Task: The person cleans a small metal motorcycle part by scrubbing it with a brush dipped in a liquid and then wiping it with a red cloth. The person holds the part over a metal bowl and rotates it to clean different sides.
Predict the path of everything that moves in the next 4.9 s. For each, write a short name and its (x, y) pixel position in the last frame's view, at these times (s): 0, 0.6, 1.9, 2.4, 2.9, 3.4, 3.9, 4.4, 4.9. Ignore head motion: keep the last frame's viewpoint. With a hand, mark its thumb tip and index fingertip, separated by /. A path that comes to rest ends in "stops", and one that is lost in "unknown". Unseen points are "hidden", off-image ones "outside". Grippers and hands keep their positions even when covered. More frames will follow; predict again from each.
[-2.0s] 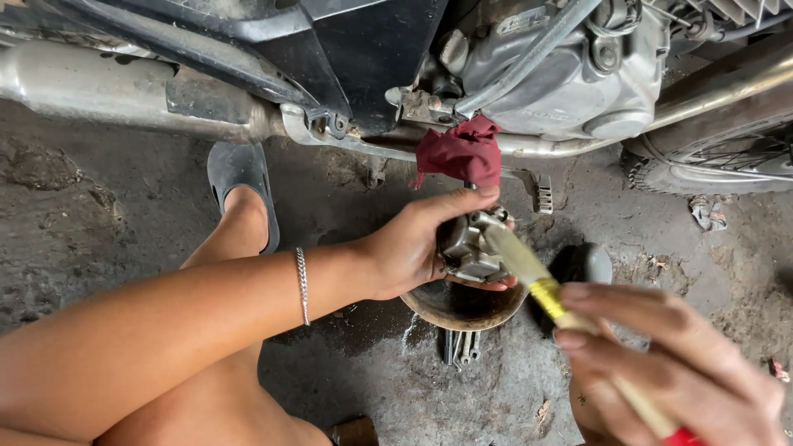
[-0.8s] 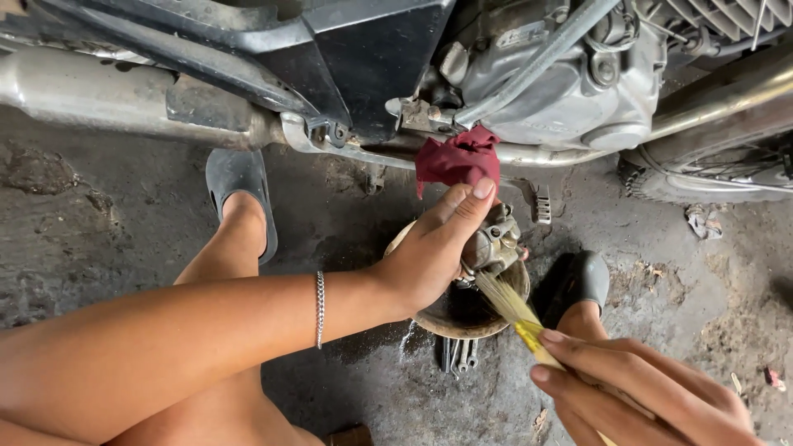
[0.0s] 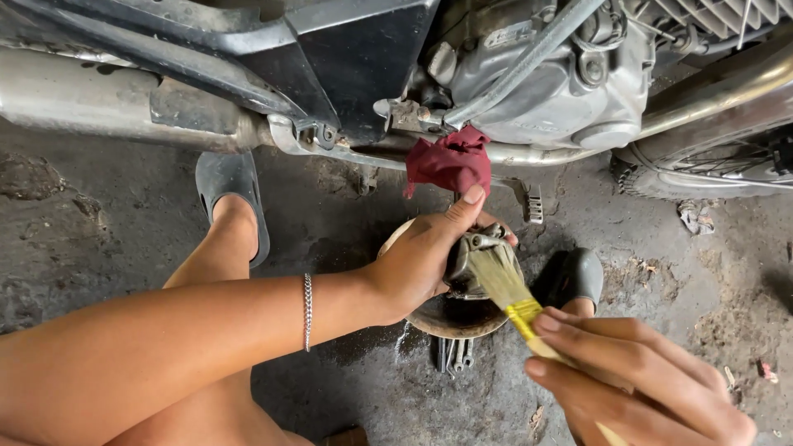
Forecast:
small metal carburetor part: (473, 260) (469, 252) (469, 259) (469, 249) (455, 259) (453, 264) (461, 252) (456, 233) (452, 225)
paintbrush with red-tipped handle: (546, 347) (537, 358) (528, 351) (523, 344) (535, 344) (551, 337) (591, 335) (575, 354) (595, 343)
left hand: (477, 194)/(514, 251) (466, 188)/(500, 235) (467, 201)/(496, 250) (461, 191)/(489, 239) (459, 200)/(494, 242) (457, 202)/(489, 240) (449, 184)/(472, 209) (436, 163)/(477, 197) (426, 160)/(460, 185)
right hand: (529, 365)/(520, 366) (533, 399)/(515, 383) (512, 363)/(513, 360) (511, 385)/(505, 359) (529, 376)/(516, 364) (542, 370)/(533, 359) (578, 377)/(558, 334) (569, 402)/(556, 368) (562, 351)/(577, 329)

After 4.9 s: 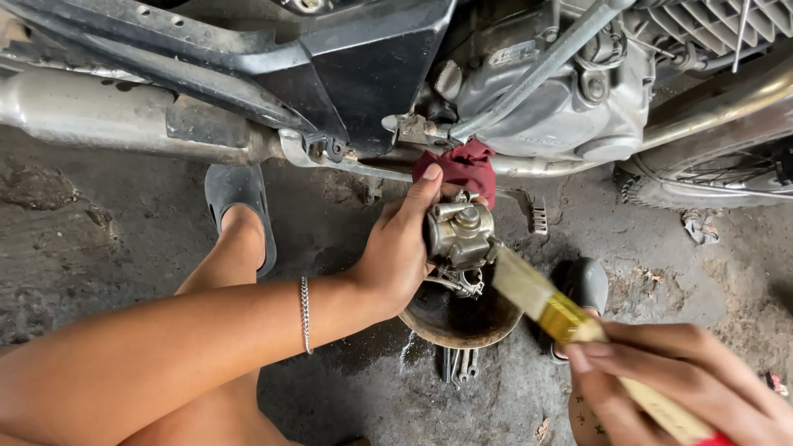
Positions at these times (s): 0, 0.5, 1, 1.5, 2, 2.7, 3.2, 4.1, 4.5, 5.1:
small metal carburetor part: (460, 234) (457, 223) (467, 214) (502, 220) (493, 221) (485, 239) (467, 212) (466, 219) (480, 230) (465, 222)
paintbrush with red-tipped handle: (602, 352) (594, 340) (605, 335) (616, 317) (612, 343) (619, 338) (585, 355) (546, 358) (568, 335) (538, 342)
left hand: (434, 171)/(467, 195) (423, 164)/(453, 182) (433, 158)/(458, 167) (491, 220)/(486, 231) (500, 276)/(483, 189) (495, 281)/(497, 205) (483, 230)/(465, 192) (484, 233)/(459, 205) (493, 241)/(472, 204) (484, 241)/(462, 203)
right hand: (570, 360)/(584, 338) (547, 327)/(566, 335) (570, 332)/(577, 330) (585, 318)/(591, 308) (578, 348)/(576, 340) (581, 333)/(596, 333) (558, 374)/(561, 361) (532, 382)/(532, 365) (547, 357)/(538, 337) (535, 360)/(515, 348)

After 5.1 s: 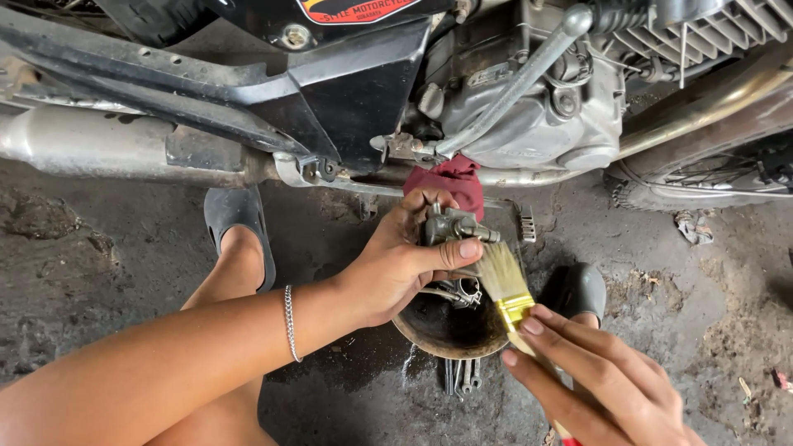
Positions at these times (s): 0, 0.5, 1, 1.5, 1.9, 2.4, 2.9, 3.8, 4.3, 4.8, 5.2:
small metal carburetor part: (455, 233) (417, 200) (381, 185) (366, 185) (355, 199) (373, 209) (389, 193) (476, 220) (505, 227) (479, 230) (476, 236)
paintbrush with red-tipped handle: (528, 344) (456, 370) (363, 333) (365, 335) (360, 379) (377, 344) (364, 349) (653, 342) (543, 352) (501, 364) (495, 360)
left hand: (473, 250)/(451, 215) (453, 224)/(420, 181) (410, 203)/(391, 168) (395, 198)/(379, 164) (385, 210)/(416, 207) (405, 223)/(410, 218) (420, 207)/(395, 183) (462, 188)/(486, 180) (487, 201)/(492, 193) (467, 201)/(438, 179) (456, 207)/(475, 206)
right hand: (527, 363)/(506, 351) outside/(441, 375) (370, 331)/(363, 328) (370, 340)/(360, 329) (362, 393)/(354, 384) (376, 360)/(368, 345) (367, 358)/(356, 354) (629, 358)/(638, 347) (530, 402)/(525, 367) (509, 420)/(488, 384) (511, 426)/(483, 384)

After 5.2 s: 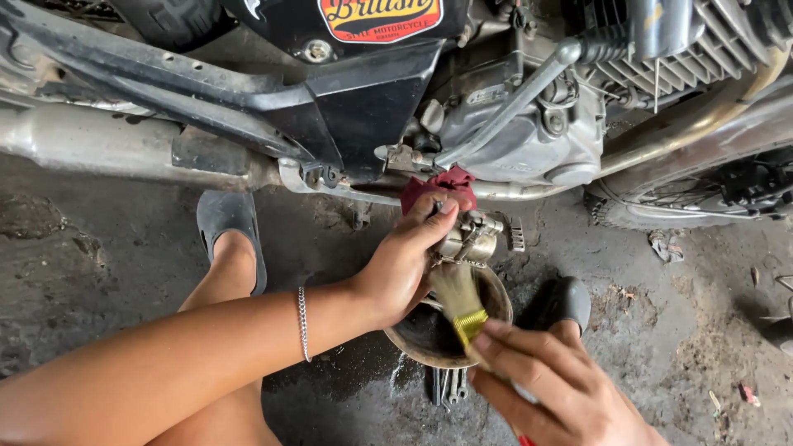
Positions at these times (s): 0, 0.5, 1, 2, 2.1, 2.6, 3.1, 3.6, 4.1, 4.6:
small metal carburetor part: (467, 238) (457, 247) (449, 257) (467, 267) (460, 270) (477, 285) (470, 298) (463, 286) (463, 287) (446, 256)
paintbrush with red-tipped handle: (484, 352) (499, 360) (515, 367) (561, 342) (539, 351) (546, 339) (522, 366) (533, 359) (582, 361) (580, 363)
left hand: (450, 210)/(467, 211) (461, 257)/(475, 214) (454, 224)/(460, 225) (466, 235)/(494, 240) (467, 246)/(498, 252) (475, 260)/(500, 263) (480, 257)/(487, 272) (472, 240)/(486, 255) (467, 240)/(485, 253) (438, 203)/(472, 225)
right hand: (498, 413)/(472, 374) (491, 395)/(493, 388) (501, 403)/(506, 414) (529, 340)/(537, 344) (517, 364)/(517, 361) (533, 386)/(525, 358) (509, 395)/(507, 376) (534, 394)/(517, 388) (572, 378)/(570, 383) (555, 364)/(556, 370)

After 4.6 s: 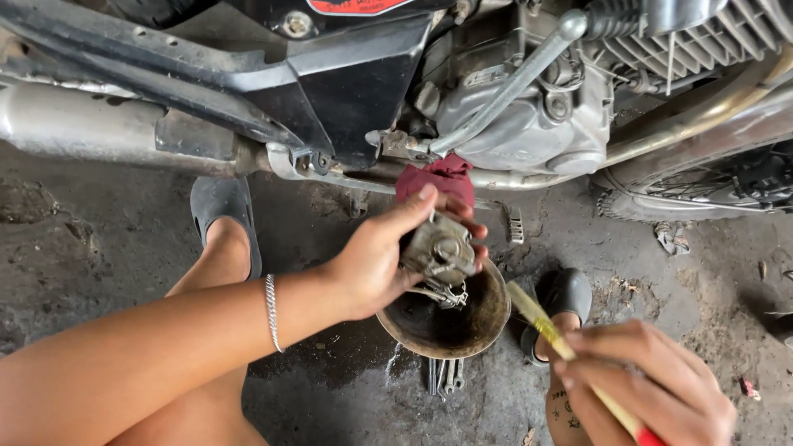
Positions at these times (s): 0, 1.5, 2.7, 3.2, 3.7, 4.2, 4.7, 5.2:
small metal carburetor part: (441, 249) (424, 209) (471, 245) (472, 264) (468, 252) (467, 324) (365, 265) (398, 257)
paintbrush with red-tipped handle: (577, 364) (549, 312) (517, 299) (596, 317) (540, 311) (555, 293) (531, 317) (402, 331)
red cloth: (436, 181) (481, 220) (491, 266) (540, 274) (490, 281) (527, 265) (396, 180) (435, 176)
left hand: (433, 193)/(469, 216) (411, 152)/(441, 186) (483, 202)/(508, 211) (468, 211)/(488, 202) (466, 211)/(487, 207) (489, 278)/(523, 274) (367, 208)/(418, 243) (402, 199)/(442, 223)
right hand: (551, 364)/(552, 370) (511, 262)/(522, 252) (467, 279)/(507, 211) (535, 267)/(523, 274) (477, 295)/(500, 236) (521, 272)/(508, 222) (530, 298)/(506, 302) (410, 339)/(391, 323)

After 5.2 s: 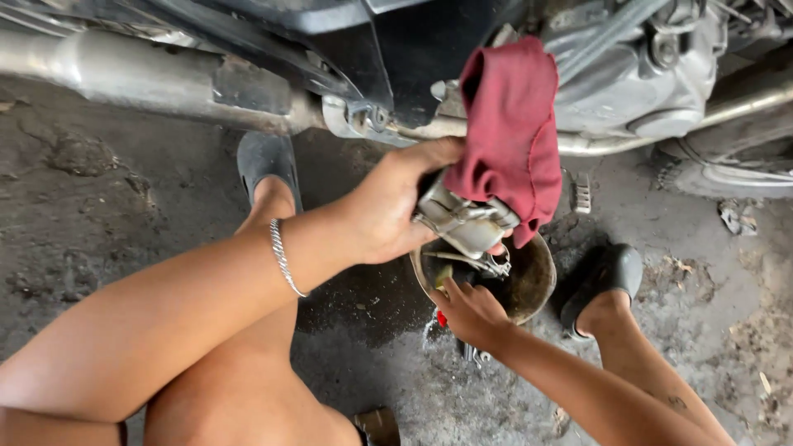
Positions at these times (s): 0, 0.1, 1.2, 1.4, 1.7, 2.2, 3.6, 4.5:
small metal carburetor part: (465, 221) (470, 216) (517, 205) (523, 206) (517, 190) hidden hidden (549, 210)
paintbrush with red-tipped handle: (444, 299) (440, 290) (514, 309) stops
red cloth: (508, 134) (510, 135) (564, 275) (541, 288) (615, 238) (580, 257) (550, 230) (645, 210)
left hand: (473, 158)/(515, 185) (473, 160)/(508, 172) (524, 142)/(573, 150) (522, 145)/(562, 153) (506, 136)/(532, 139) (570, 186)/(604, 239) (550, 149)/(617, 161) (546, 128)/(602, 152)
right hand: (449, 306)/(431, 290) (452, 313)/(430, 287) (578, 229)/(551, 199) (551, 242)/(522, 219) (643, 219)/(628, 222) (547, 362)/(528, 272) (522, 274)/(560, 197) (662, 247)/(653, 190)

